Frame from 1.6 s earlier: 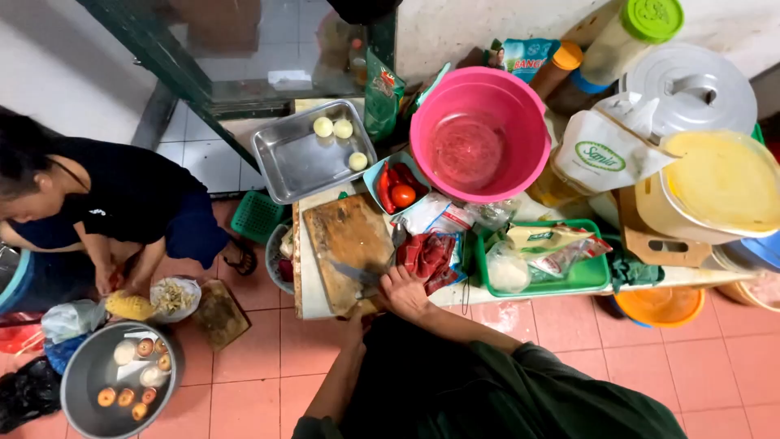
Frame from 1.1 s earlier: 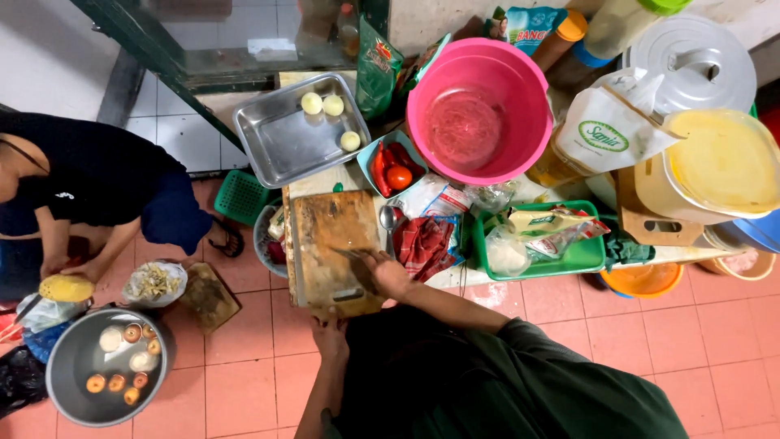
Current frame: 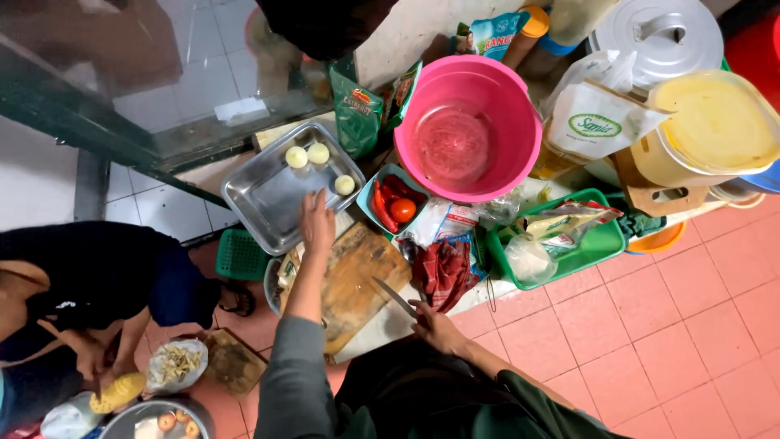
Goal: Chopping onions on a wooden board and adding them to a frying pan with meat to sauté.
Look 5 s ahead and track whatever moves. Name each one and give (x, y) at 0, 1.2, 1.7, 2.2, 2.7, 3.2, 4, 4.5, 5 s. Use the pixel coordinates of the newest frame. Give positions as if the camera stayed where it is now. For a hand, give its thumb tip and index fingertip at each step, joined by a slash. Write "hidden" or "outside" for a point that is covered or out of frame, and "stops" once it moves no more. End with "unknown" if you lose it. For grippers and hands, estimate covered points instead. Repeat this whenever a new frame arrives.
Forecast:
kitchen knife with red handle: (403, 304) (396, 288) (380, 291) (376, 286) (379, 288) (376, 291) (367, 283) (386, 289) (382, 296)
peeled onion: (345, 184) (350, 266) stops
left hand: (330, 210)/(324, 187) (361, 275)/(347, 259) (355, 269)/(345, 260) (358, 270)/(346, 260) (355, 268)/(344, 260) (354, 267)/(343, 260) (355, 272)/(343, 263) stops
right hand: (413, 326)/(411, 300) (403, 310)/(400, 284) (405, 321)/(383, 290) (391, 307)/(375, 277) (398, 313)/(382, 285) (397, 317)/(378, 288) (376, 299)/(363, 272) (398, 308)/(391, 282) (406, 325)/(384, 295)

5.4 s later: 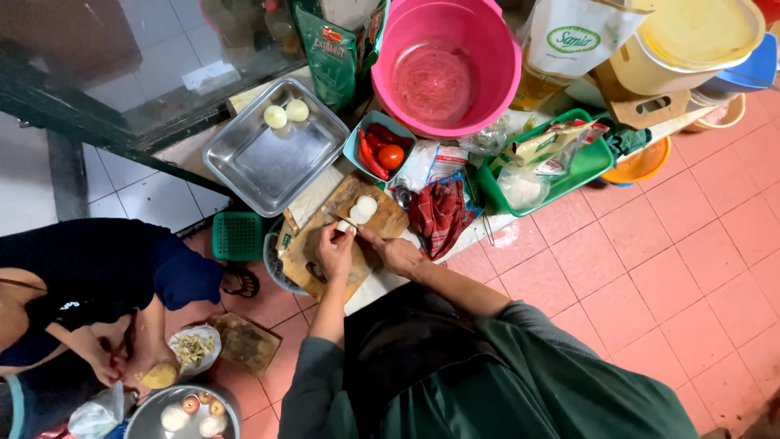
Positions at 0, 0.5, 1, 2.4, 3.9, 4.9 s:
kitchen knife with red handle: (361, 229) (377, 244) (370, 244) (381, 245) (367, 244) (357, 236)
peeled onion: (351, 221) (350, 219) (352, 219) (357, 218) (356, 221) (365, 212)
left hand: (351, 228)/(338, 223) (348, 230)/(337, 224) (349, 232)/(338, 225) (346, 231)/(338, 225) (351, 236)/(340, 230) (289, 125)/(277, 105)
right hand: (380, 251)/(361, 226) (402, 263)/(381, 239) (387, 263)/(374, 238) (395, 265)/(385, 239) (382, 265)/(372, 239) (376, 254)/(359, 230)

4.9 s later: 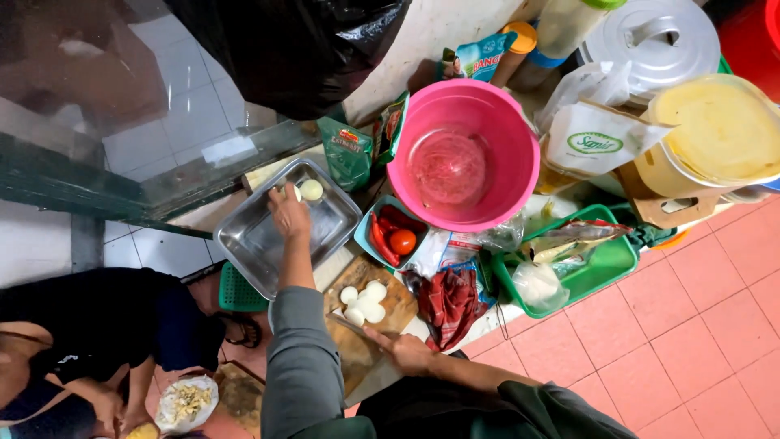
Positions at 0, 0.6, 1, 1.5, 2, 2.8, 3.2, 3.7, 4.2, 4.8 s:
kitchen knife with red handle: (362, 330) (374, 318) (375, 330) (377, 339) (357, 323) (369, 334) (375, 344) (367, 337) (376, 348) (373, 348)
peeled onion: (291, 194) (319, 277) (339, 325) stops
left hand: (301, 203)/(290, 185) (326, 284)/(311, 265) (350, 330)/(335, 316) (353, 326)/(337, 316) (353, 324)/(337, 316) (349, 322)/(335, 315) (347, 325)/(333, 318) stops
right hand: (380, 350)/(364, 325) (391, 343)/(380, 312) (391, 358)/(380, 329) (398, 366)/(384, 341) (378, 349)/(361, 321) (387, 360)/(373, 332) (389, 361)/(381, 333) (387, 361)/(372, 335) (389, 365)/(379, 336) (394, 372)/(380, 345)

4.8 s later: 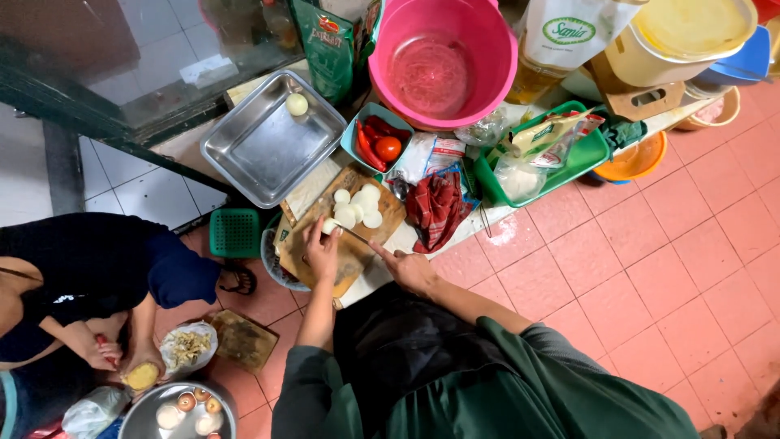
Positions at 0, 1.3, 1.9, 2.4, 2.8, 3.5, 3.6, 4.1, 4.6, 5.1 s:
kitchen knife with red handle: (367, 243) (353, 230) (365, 239) (337, 225) (380, 243) (379, 234) (366, 242) (351, 228) (366, 245) (352, 235)
peeled onion: (331, 224) (335, 219) (334, 215) (332, 217) (333, 213) (336, 207) stops
peeled onion: (297, 104) (297, 104) (297, 104) (297, 104) (297, 104) (299, 109) (296, 110) (301, 222) (334, 227) (334, 230)
left hand: (338, 229)/(322, 216) (339, 225)/(326, 218) (336, 224)/(323, 217) (334, 225)/(322, 220) (345, 215)/(322, 203) (305, 120)/(296, 98) (303, 115)/(293, 96) (313, 224)/(294, 214) (339, 232)/(326, 225) (342, 233)/(326, 227)
right hand: (387, 264)/(373, 238) (370, 254)/(358, 229) (385, 263)/(372, 235) (362, 249)/(342, 223) (397, 265)/(385, 243) (405, 253)/(388, 230) (392, 258)/(371, 236) (374, 251)/(355, 225) (389, 269)/(372, 242) (370, 257)/(355, 233)

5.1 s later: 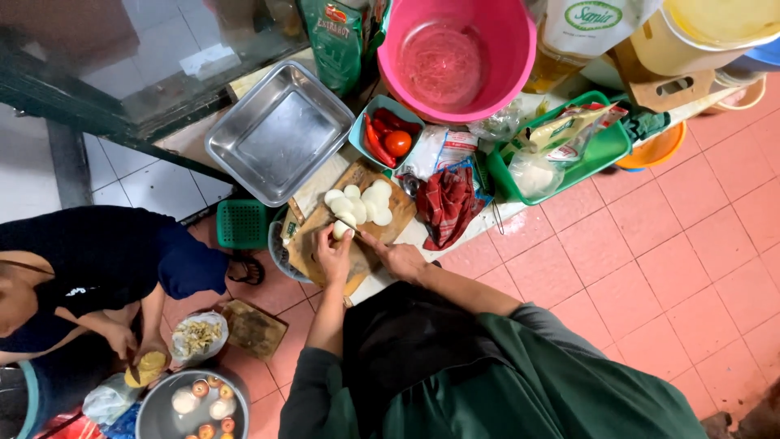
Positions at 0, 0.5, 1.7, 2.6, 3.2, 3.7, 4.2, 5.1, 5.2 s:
kitchen knife with red handle: (361, 233) (374, 241) (352, 232) (374, 246) (370, 246) (355, 237) (372, 245) (349, 239) (350, 239)
right hand: (379, 256)/(364, 231) (398, 265)/(380, 241) (371, 258)/(359, 233) (397, 270)/(379, 244) (386, 267)/(373, 241) (372, 258)/(361, 234) (393, 268)/(379, 242) (382, 261)/(354, 235) (380, 262)/(353, 235)

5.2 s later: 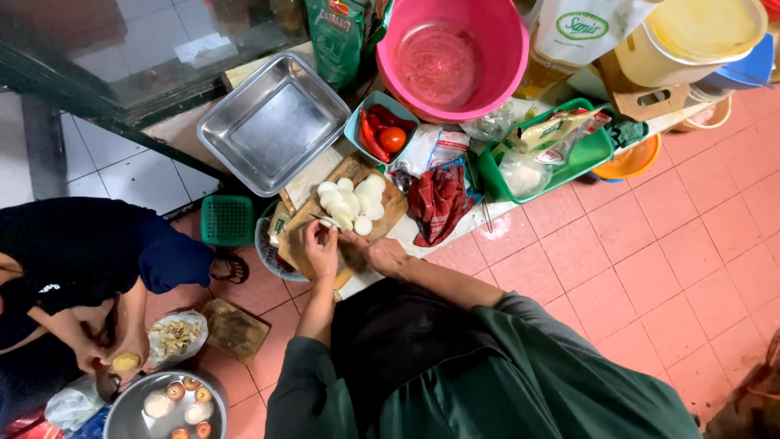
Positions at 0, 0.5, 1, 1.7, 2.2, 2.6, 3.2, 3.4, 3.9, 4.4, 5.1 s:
wooden cutting board: (341, 221) (341, 221) (335, 227) (368, 245) (543, 274) (678, 289) outside outside outside outside outside
kitchen knife with red handle: (341, 230) (386, 234) (413, 172) (428, 171) (428, 171) hidden hidden hidden hidden hidden hidden
peeled onion: (369, 196) (369, 196) (364, 199) (411, 234) (624, 268) (748, 302) outside outside outside outside outside
peeled onion: (336, 196) (336, 196) (331, 197) (378, 214) (568, 245) (714, 277) outside outside outside outside outside
peeled onion: (331, 219) (334, 222) (336, 227) (376, 248) (550, 276) (692, 293) outside outside outside outside outside
left hand: (334, 226)/(319, 219) (340, 228)/(317, 220) (303, 256)/(285, 248) (332, 271)/(322, 254) (511, 277)/(510, 255) (661, 280)/(664, 264) outside outside outside outside outside
right hand: (371, 254)/(346, 226) (410, 257)/(397, 234) (435, 183)/(424, 169) (433, 237)/(413, 217) (641, 276)/(635, 262) (779, 308)/(761, 298) outside outside outside outside outside

